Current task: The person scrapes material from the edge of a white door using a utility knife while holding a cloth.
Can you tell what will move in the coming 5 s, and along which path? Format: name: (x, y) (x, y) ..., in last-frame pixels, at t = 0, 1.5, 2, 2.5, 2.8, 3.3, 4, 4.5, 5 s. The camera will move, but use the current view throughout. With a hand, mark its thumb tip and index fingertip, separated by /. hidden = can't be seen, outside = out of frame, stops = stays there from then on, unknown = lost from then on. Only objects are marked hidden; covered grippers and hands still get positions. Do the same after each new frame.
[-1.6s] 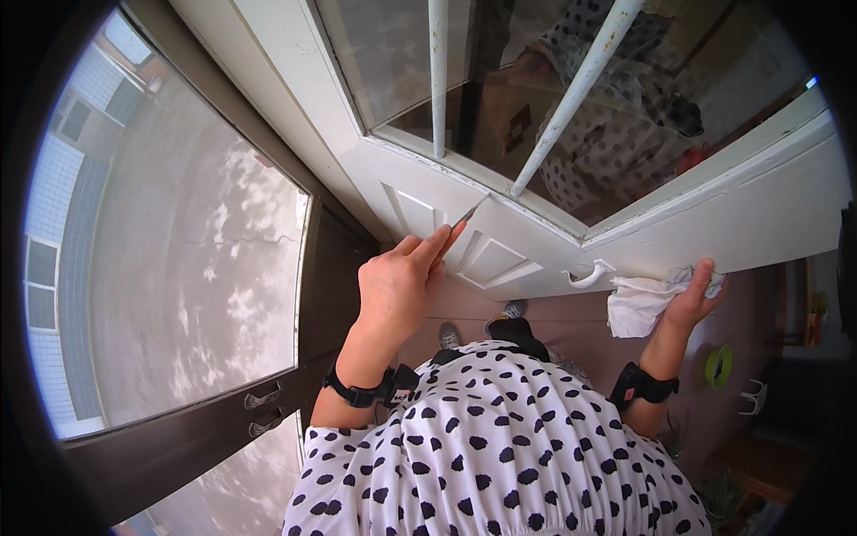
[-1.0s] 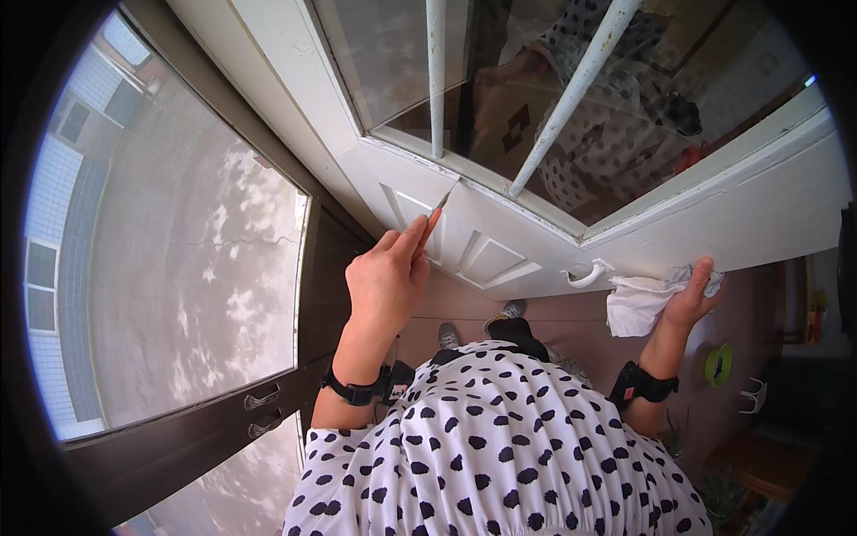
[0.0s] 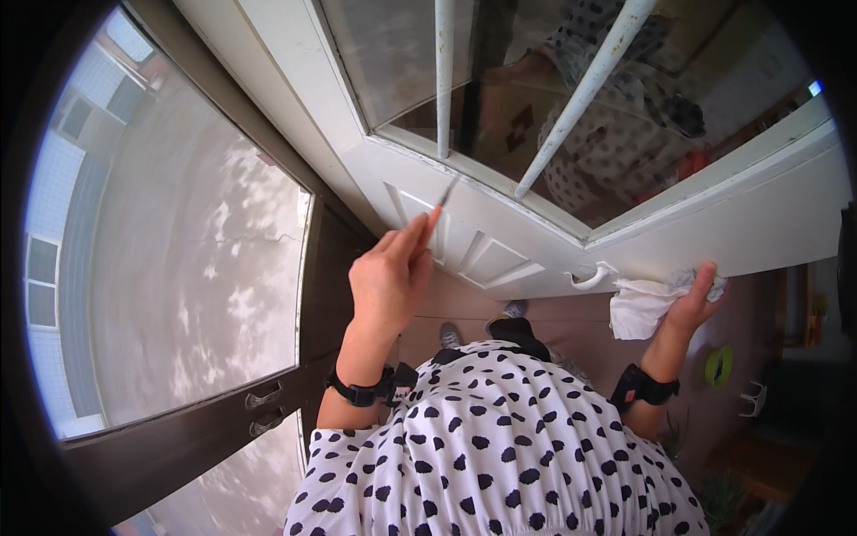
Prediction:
orange utility knife: (434, 218) (464, 226) (476, 233) (499, 252) (510, 249) (490, 232) (348, 207) (351, 215) (313, 192)
white cloth: (648, 303) (648, 300) (644, 300) (644, 301) (647, 301) (651, 301) (638, 323) (634, 326) (630, 328)
white door with barred window: (518, 196) (522, 195) (519, 196) (518, 198) (521, 196) (526, 197) (499, 206) (495, 207) (492, 208)
left hand: (420, 253)/(424, 219) (446, 262)/(453, 229) (457, 265)/(466, 234) (473, 279)/(486, 247) (489, 278)/(500, 249) (469, 264)/(477, 234) (344, 242)/(340, 209) (348, 251)/(342, 218) (311, 226)/(305, 194)

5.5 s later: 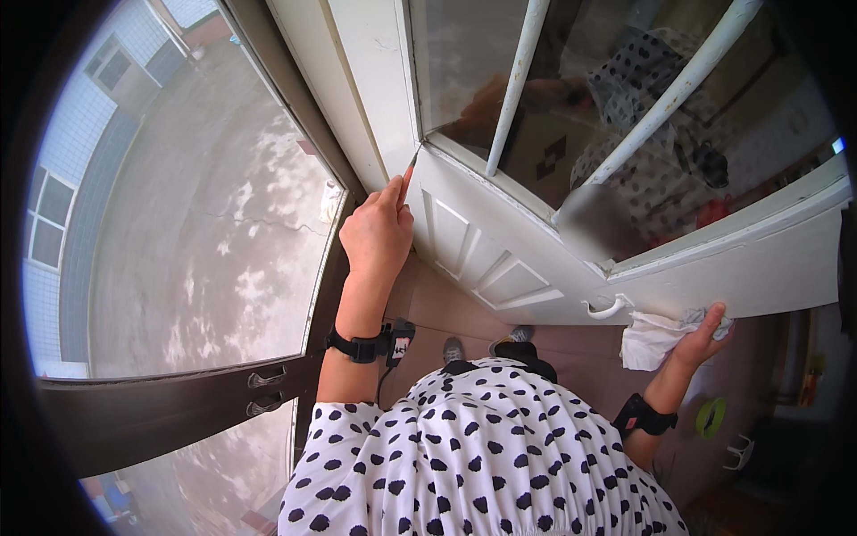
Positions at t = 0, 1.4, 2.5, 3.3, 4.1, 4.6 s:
orange utility knife: (407, 178) (452, 214) (617, 267) (622, 257) (627, 256) (638, 261)
white cloth: (657, 338) (656, 336) (683, 309) (685, 303) (690, 302) (694, 302)
white door with barred window: (554, 222) (556, 224) (599, 212) (601, 206) (609, 204) (614, 207)
left hand: (400, 210)/(398, 180) (439, 244)/(443, 213) (597, 286)/(613, 263) (602, 274)/(612, 255) (608, 273)/(618, 256) (620, 278)/(630, 262)
right hand: (721, 300)/(723, 286) (718, 304)/(721, 286) (729, 278)/(732, 268) (730, 273)/(733, 265) stops

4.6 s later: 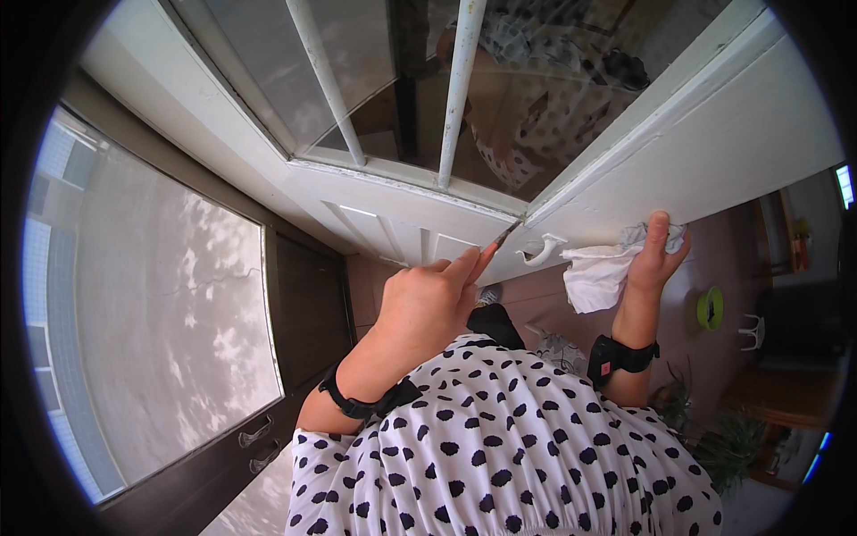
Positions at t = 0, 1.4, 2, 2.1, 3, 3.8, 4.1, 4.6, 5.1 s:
orange utility knife: (487, 252) (437, 263) (393, 253) (407, 256) (333, 253) (278, 260) (280, 269) (344, 278) (341, 264)
white cloth: (603, 271) (596, 284) (594, 284) (594, 284) (596, 293) (565, 316) (561, 319) (568, 306) (576, 300)
white door with barred window: (442, 188) (433, 201) (429, 201) (429, 201) (423, 203) (396, 219) (392, 222) (401, 218) (411, 209)
left hand: (466, 284)/(475, 258) (412, 298)/(418, 264) (383, 293)/(386, 257) (389, 296)/(391, 259) (330, 290)/(323, 256) (283, 295)/(271, 263) (284, 304)/(273, 272) (331, 311)/(332, 281) (333, 300)/(328, 266)
right hand: (658, 212)/(663, 191) (653, 225)/(656, 205) (651, 225)/(656, 204) (652, 224)/(656, 203) (661, 229)/(669, 209) (639, 251)/(639, 225) (635, 257)/(635, 228) (639, 245)/(640, 218) (644, 239)/(646, 210)

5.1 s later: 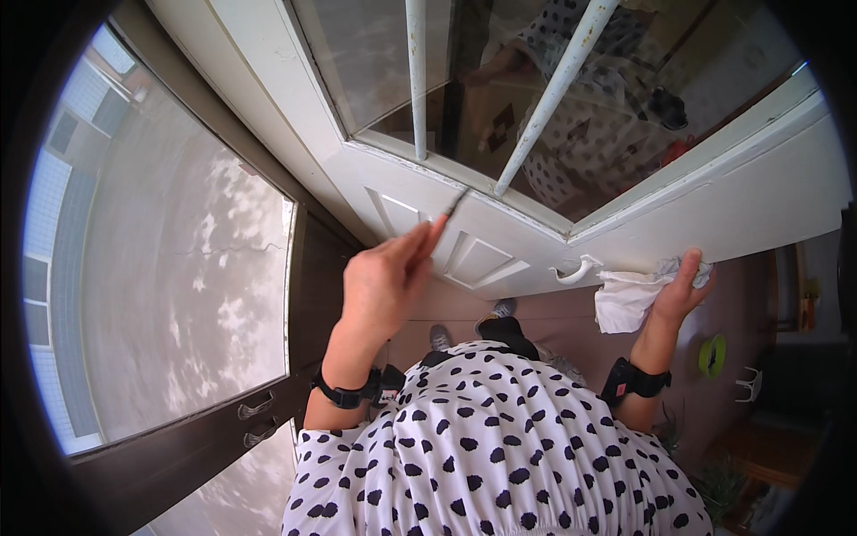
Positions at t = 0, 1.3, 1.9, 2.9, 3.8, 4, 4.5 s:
orange utility knife: (439, 226) (473, 250) (434, 240) (324, 216) (376, 228) (377, 223) (524, 252)
white cloth: (632, 296) (628, 300) hidden (603, 318) (613, 308) (614, 304) (636, 282)
white door with barred window: (498, 193) (494, 200) hidden (463, 207) (474, 202) (477, 201) (510, 188)
left hand: (422, 260)/(425, 226) (451, 281)/(461, 248) (418, 270)/(419, 238) (319, 250)/(313, 219) (365, 261)/(363, 230) (369, 259)/(368, 228) (497, 277)/(513, 247)

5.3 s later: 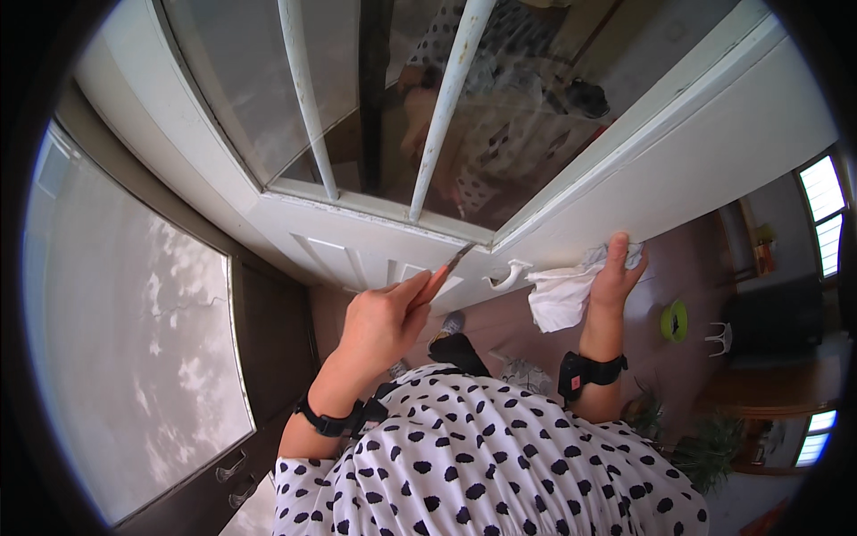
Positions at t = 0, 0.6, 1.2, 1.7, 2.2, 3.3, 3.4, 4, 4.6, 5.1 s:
orange utility knife: (438, 279) (215, 356) (132, 390) (202, 265) (321, 20) outside (230, 2) outside outside outside
white cloth: (566, 292) (561, 367) (580, 331) (625, 192) (620, 143) (594, 143) (590, 143) (597, 149) stops
white door with barred window: (412, 218) (365, 256) (341, 235) (463, 160) (489, 124) (465, 133) stops
left hand: (420, 310)/(424, 280) (224, 394)/(210, 360) (151, 427)/(129, 391) (226, 325)/(185, 264) (326, 75)/(301, 16) (216, 35)/outside (226, 62)/outside (282, 49)/outside (299, 38)/outside (283, 36)/outside
right hand: (616, 233)/(621, 217) (645, 299)/(650, 271) (677, 236)/(668, 203) (670, 128)/(664, 119) (656, 99)/(647, 91) (644, 101)/(629, 93) (642, 97)/(626, 90) (648, 103)/(636, 97) stops

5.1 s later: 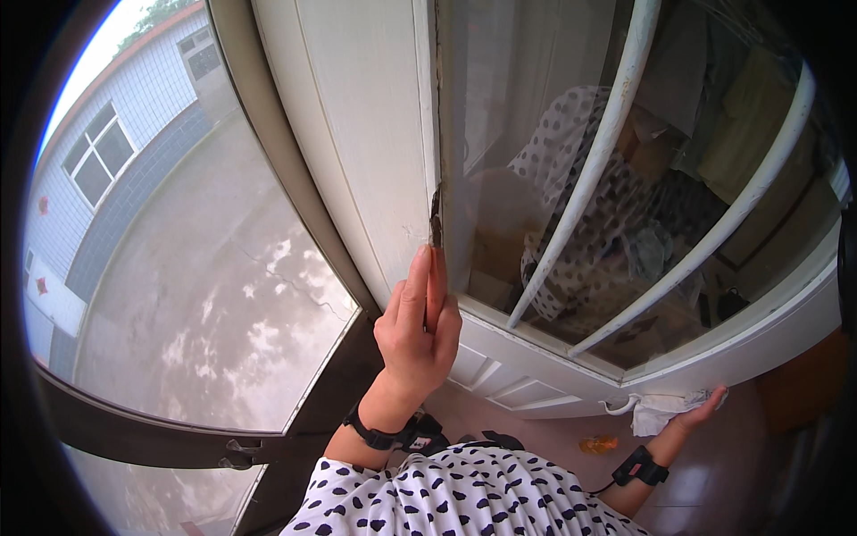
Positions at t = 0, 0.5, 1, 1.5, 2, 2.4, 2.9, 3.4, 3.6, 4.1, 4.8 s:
orange utility knife: (437, 252) (434, 261) (444, 261) (448, 259) (423, 281) (380, 292) (368, 288) (371, 289) (368, 289) (365, 272) (361, 276)
white cloth: (659, 411) (656, 411) (663, 413) (663, 415) (653, 416) (644, 421) (630, 429) stops
white door with barred window: (569, 354) (567, 353) (573, 354) (574, 357) (565, 358) (558, 361) (549, 367) stops
left hand: (433, 297)/(419, 248) (442, 294)/(424, 242) (449, 294)/(439, 243) (443, 286)/(440, 238) (420, 309)/(413, 261) (389, 312)/(371, 280) (381, 310)/(359, 282) (382, 313)/(362, 286) (381, 311)/(361, 283) (378, 300)/(356, 272) (374, 298)/(352, 271)
right hand: (725, 388)/(721, 372) (722, 389)/(723, 371) (728, 389)/(726, 372) (728, 390)/(727, 372) (717, 395)/(714, 376) (709, 400)/(707, 382) (698, 412)/(699, 391) (697, 415)/(700, 395) unknown

